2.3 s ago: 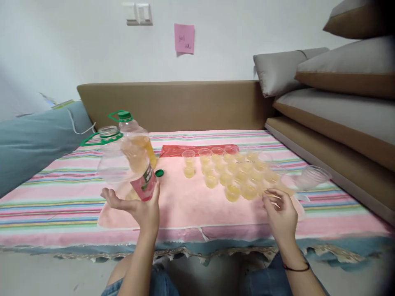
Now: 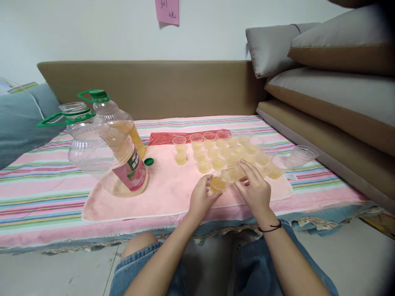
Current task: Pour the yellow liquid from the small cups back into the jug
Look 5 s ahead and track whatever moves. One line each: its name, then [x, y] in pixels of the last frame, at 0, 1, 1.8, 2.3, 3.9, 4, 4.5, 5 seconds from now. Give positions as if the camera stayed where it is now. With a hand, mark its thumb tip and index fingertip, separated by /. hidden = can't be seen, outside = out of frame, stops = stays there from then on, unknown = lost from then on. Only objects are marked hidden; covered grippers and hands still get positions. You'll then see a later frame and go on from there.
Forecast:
small clear plastic cup: [233, 173] [235, 174] [241, 175] [231, 170] [332, 140] [331, 136] [304, 147] [303, 150]
left hand: [219, 193]/[214, 177] [221, 193]/[216, 179] [221, 192]/[216, 179] [221, 193]/[216, 178] [219, 188]/[212, 176] stops
right hand: [242, 178]/[238, 163] [243, 175]/[234, 162] [243, 176]/[244, 161] [236, 173]/[223, 166] [316, 144]/[328, 140] [320, 138]/[330, 136] [305, 148]/[316, 143] [299, 145]/[309, 138]

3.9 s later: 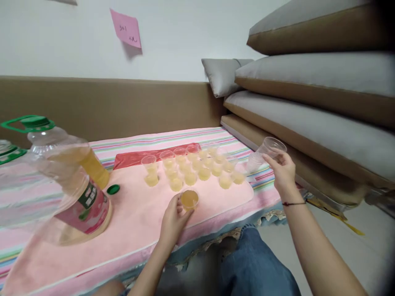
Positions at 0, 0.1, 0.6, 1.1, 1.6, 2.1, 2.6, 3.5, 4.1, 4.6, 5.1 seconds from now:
small clear plastic cup: [188, 201] [187, 200] [187, 199] [187, 200] [188, 201] [189, 202] [188, 204] [141, 206] [140, 208] stops
small clear plastic cup: [270, 151] [270, 147] [257, 156] [257, 158] stops
small clear plastic cup: [225, 178] [225, 178] [225, 178] [225, 178] [225, 178] [225, 178] [227, 184] [193, 176] [190, 176] [183, 173] [181, 173]
left hand: [192, 208]/[186, 196] [192, 207]/[185, 195] [192, 205]/[185, 195] [192, 205]/[185, 195] [192, 208]/[185, 195] [195, 208]/[184, 191] [194, 209]/[185, 195] [149, 208]/[137, 199] [148, 210]/[136, 201] stops
right hand: [261, 156]/[269, 150] [264, 150]/[271, 146] [258, 157]/[265, 151] [253, 155]/[260, 148] [245, 175]/[249, 171] [222, 186]/[231, 182] [221, 182]/[229, 177] [182, 179]/[191, 167] [186, 180]/[188, 168] [187, 174]/[178, 166] [184, 171]/[175, 166]

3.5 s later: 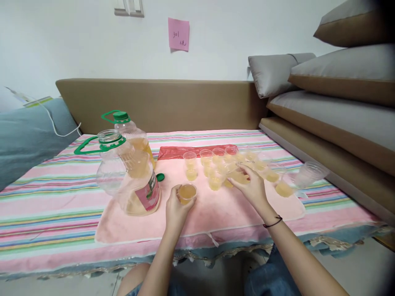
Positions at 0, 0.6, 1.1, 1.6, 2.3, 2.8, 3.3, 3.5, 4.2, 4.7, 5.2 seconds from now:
small clear plastic cup: [186, 194] [186, 196] [187, 196] [186, 197] [188, 196] [192, 194] [192, 195] [193, 195] [191, 197] [191, 203] [194, 205]
small clear plastic cup: [238, 175] [233, 175] [226, 171] [223, 170] [331, 154] [321, 163] [313, 170] stops
small clear plastic cup: [286, 187] [286, 187] [286, 187] [286, 187] [286, 187] [286, 187] [286, 187] [286, 187] [274, 174] [235, 173] [233, 172]
left hand: [194, 197]/[183, 186] [194, 199]/[183, 188] [195, 199]/[183, 189] [194, 200]/[183, 189] [197, 199]/[184, 189] [201, 196]/[186, 187] [201, 197]/[187, 187] [202, 197]/[188, 187] [200, 200]/[187, 190] [200, 206]/[188, 194] [202, 209]/[191, 196]
right hand: [229, 176]/[235, 166] [230, 178]/[232, 166] [231, 172]/[223, 163] [229, 169]/[220, 162] [320, 154]/[333, 152] unknown

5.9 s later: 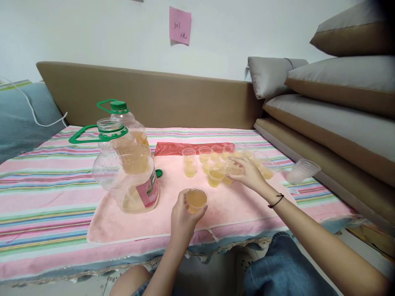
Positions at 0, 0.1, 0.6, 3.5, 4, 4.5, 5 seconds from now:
small clear plastic cup: [196, 201] [196, 201] [196, 201] [188, 201] [184, 209] [184, 212] [191, 217]
small clear plastic cup: [232, 169] [231, 168] [225, 166] [308, 172] stops
left hand: [205, 204]/[193, 192] [205, 205]/[193, 192] [205, 205]/[193, 193] [196, 205]/[183, 192] [193, 214]/[179, 199] [194, 219]/[180, 202] [200, 227]/[187, 206]
right hand: [228, 175]/[227, 158] [228, 174]/[227, 158] [230, 167]/[219, 159] unknown

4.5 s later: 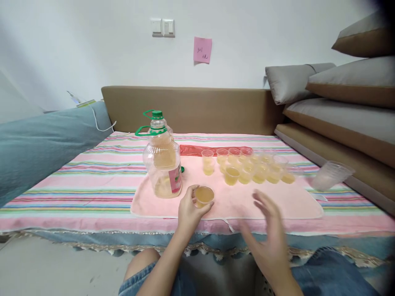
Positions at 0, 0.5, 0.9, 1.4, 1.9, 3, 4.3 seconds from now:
open clear jug with pink label and green handle: [163, 164] [163, 164] [163, 164] [162, 164] [168, 167] [248, 263] [248, 262]
small clear plastic cup: [204, 197] [210, 201] [214, 198] [233, 208] [251, 218] [345, 273] [314, 254]
left hand: [212, 202]/[200, 189] [217, 209]/[207, 192] [213, 203]/[198, 183] [155, 170]/[148, 159] [169, 177]/[159, 162] [246, 293]/[226, 240] [249, 289]/[226, 235]
right hand: [234, 218]/[244, 197] [204, 207]/[212, 188] [204, 201]/[215, 185] [218, 211]/[231, 191] [236, 221]/[246, 199] [318, 270]/[331, 242] [301, 258]/[304, 228]

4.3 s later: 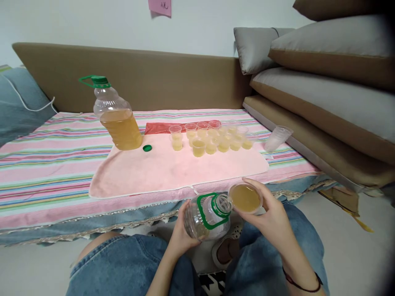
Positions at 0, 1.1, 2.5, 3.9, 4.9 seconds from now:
small clear plastic cup: [246, 199] [245, 196] [240, 197] [241, 190] [278, 129]
right hand: [237, 204]/[243, 182] [239, 200]/[241, 179] [244, 194]/[230, 177] [239, 196]/[223, 200] [281, 121]/[293, 114]

